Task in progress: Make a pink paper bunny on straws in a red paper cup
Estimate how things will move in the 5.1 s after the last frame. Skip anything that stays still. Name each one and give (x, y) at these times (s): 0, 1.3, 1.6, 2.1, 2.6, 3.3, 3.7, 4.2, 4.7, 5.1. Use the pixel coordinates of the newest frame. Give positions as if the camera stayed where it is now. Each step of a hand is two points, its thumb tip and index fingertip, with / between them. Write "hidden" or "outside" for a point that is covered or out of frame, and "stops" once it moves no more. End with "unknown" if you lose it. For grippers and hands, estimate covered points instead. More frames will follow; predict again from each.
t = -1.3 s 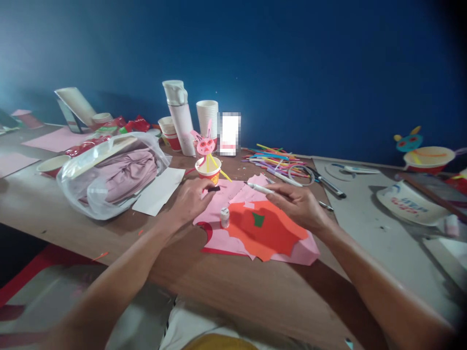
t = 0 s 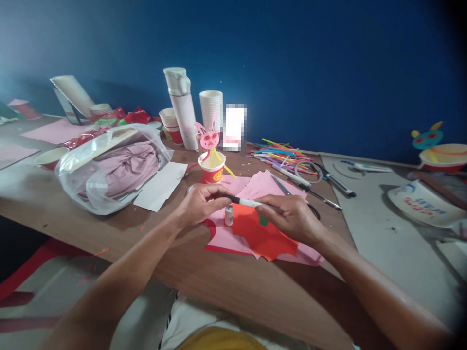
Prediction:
white marker: (250, 202) (171, 179) (175, 182) (182, 187) stops
black marker cap: (234, 199) (149, 181) (159, 188) (164, 194) (170, 200) stops
black gel pen: (325, 200) hidden hidden (265, 194) (274, 214) (402, 171) (273, 185) (246, 181) (225, 182) (222, 184)
slim black pen cap: hidden hidden hidden (249, 190) (240, 212) hidden hidden (220, 211) stops
left hand: (232, 200)/(235, 197) (147, 182)/(148, 178) (161, 189)/(161, 187) (188, 198)/(190, 196) (232, 210)/(228, 225) (200, 240)/(202, 252) (223, 199)/(226, 195) (235, 217)/(236, 221) (234, 219)/(235, 223) (234, 219)/(233, 225)
right hand: (259, 208)/(254, 210) (310, 189)/(312, 192) (315, 187)/(317, 191) (282, 197)/(272, 193) (277, 225)/(260, 204) (361, 158)/(320, 176) (262, 185)/(264, 193) (234, 191)/(238, 199) (219, 200)/(224, 204) (220, 205)/(224, 208)

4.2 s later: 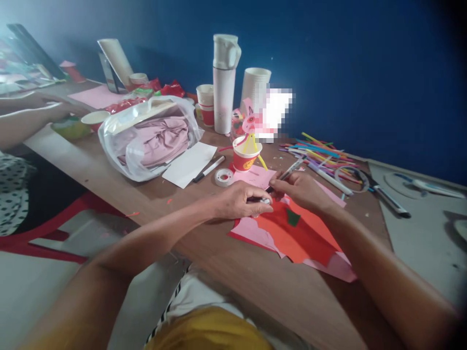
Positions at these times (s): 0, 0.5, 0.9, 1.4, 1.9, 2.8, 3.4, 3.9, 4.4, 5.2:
white glue stick: (266, 202) (265, 203) (266, 203) (266, 203) (266, 202) (266, 202) (266, 203) (265, 203) (264, 202) (254, 195)
black gel pen: (287, 173) (260, 170) (257, 172) (253, 170) (265, 171) (299, 223) (293, 241) (273, 245) (286, 276) (303, 268)
left hand: (272, 210)/(269, 213) (271, 211)/(268, 215) (271, 211)/(266, 217) (272, 209)/(265, 216) (271, 209)/(265, 216) (270, 208)/(262, 218) (271, 209)/(260, 218) (269, 207)/(261, 217) (269, 208)/(259, 217) (257, 182)/(257, 187)
right hand: (269, 182)/(272, 191) (250, 189)/(254, 194) (251, 193)/(252, 198) (250, 191)/(254, 195) (257, 179)/(261, 191) (278, 221)/(276, 219) (271, 235)/(267, 233) (263, 230)/(256, 232) (269, 255)/(262, 257) (282, 248)/(278, 241)

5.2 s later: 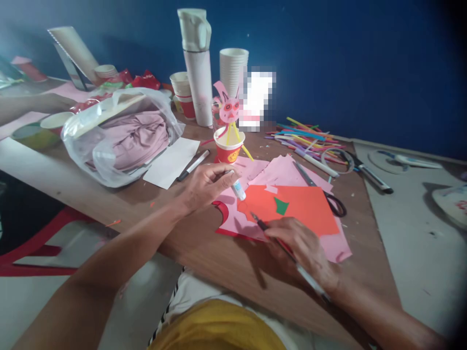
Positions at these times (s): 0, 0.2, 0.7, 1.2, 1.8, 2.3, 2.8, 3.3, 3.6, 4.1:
white glue stick: (238, 189) (238, 190) (243, 183) (257, 201) (260, 204) (262, 208) stops
black gel pen: (290, 258) (290, 237) (286, 239) (302, 224) (300, 223) (301, 224) (300, 223) (302, 224) (328, 241) (292, 258)
slim black pen cap: hidden hidden hidden (242, 190) (248, 202) (250, 207) stops
left hand: (238, 176)/(240, 181) (238, 174)/(237, 180) (243, 166)/(241, 170) (264, 194)/(259, 194) (269, 212)/(266, 209) (272, 218)/(263, 216) (272, 219)/(265, 217) (272, 219)/(265, 217) (273, 220)/(264, 218) (273, 220)/(262, 221)
right hand: (270, 239)/(265, 233) (276, 226)/(272, 216) (276, 227)/(270, 218) (282, 216)/(280, 205) (282, 213)/(281, 206) (282, 213)/(279, 205) (282, 213)/(279, 205) (283, 214)/(280, 205) (295, 224)/(293, 227) (269, 240)/(269, 244)

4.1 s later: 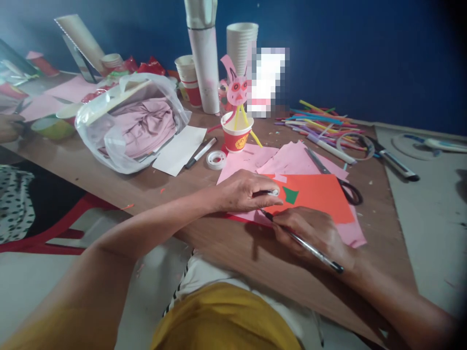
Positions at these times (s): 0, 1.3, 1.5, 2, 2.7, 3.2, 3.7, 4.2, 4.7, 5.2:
black gel pen: (301, 242) (298, 247) (302, 244) (318, 230) (320, 208) (302, 169) (287, 157) (274, 154) (258, 155) (249, 158)
right hand: (278, 225)/(278, 228) (279, 230)/(278, 234) (280, 227)/(280, 230) (283, 218)/(285, 219) (283, 203)/(285, 207) (275, 183)/(280, 190) (267, 181)/(277, 190) (259, 182)/(267, 184) (253, 184)/(259, 184) (252, 192)/(261, 189)

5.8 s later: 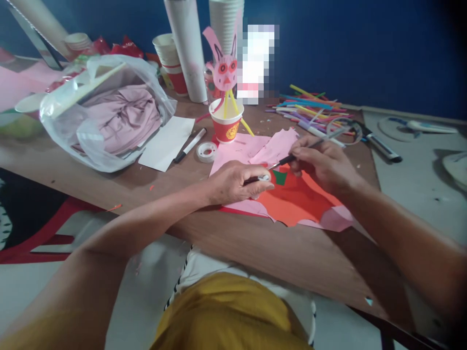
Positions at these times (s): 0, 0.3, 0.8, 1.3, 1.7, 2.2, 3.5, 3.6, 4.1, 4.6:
white glue stick: (264, 179) (257, 172) (231, 150) (227, 153) (230, 149) (228, 151) (232, 157) (233, 156) (265, 159) (296, 173)
black gel pen: (310, 147) (343, 167) (340, 187) (330, 195) (328, 197) (324, 197) (335, 200) (333, 197) (341, 188) (329, 194)
slim black pen cap: (251, 180) (237, 166) (214, 142) (219, 146) (219, 151) (217, 147) (221, 152) (221, 151) hidden hidden
left hand: (272, 184)/(265, 192) (260, 154)/(259, 164) (233, 142)/(237, 146) (229, 147)/(237, 144) (238, 152)/(236, 146) (237, 147)/(235, 148) (241, 156)/(240, 143) (244, 156)/(239, 151) (277, 157)/(264, 160) (318, 170)/(300, 171)
right hand: (291, 151)/(292, 156) (319, 167)/(318, 164) (317, 182)/(312, 177) (305, 192)/(302, 191) (303, 192)/(300, 192) (303, 191)/(298, 194) (305, 189)/(295, 184) (309, 187)/(296, 180) (321, 181)/(302, 177) (302, 194)/(296, 174)

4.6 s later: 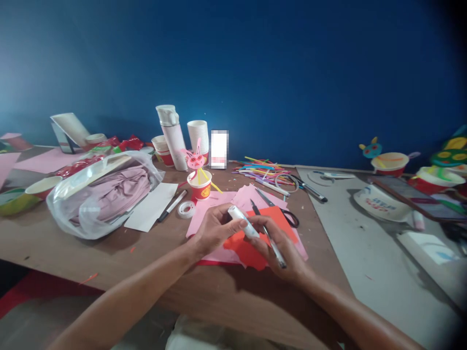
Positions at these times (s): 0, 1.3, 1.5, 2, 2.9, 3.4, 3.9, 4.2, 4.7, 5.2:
right hand: (251, 238)/(247, 222) (252, 233)/(256, 224) (255, 234)/(254, 222) (249, 248)/(248, 226) (254, 255)/(253, 233) (251, 254)/(250, 233) (255, 239)/(253, 230) (252, 247)/(254, 231) (254, 239)/(259, 230) (254, 236)/(260, 234)

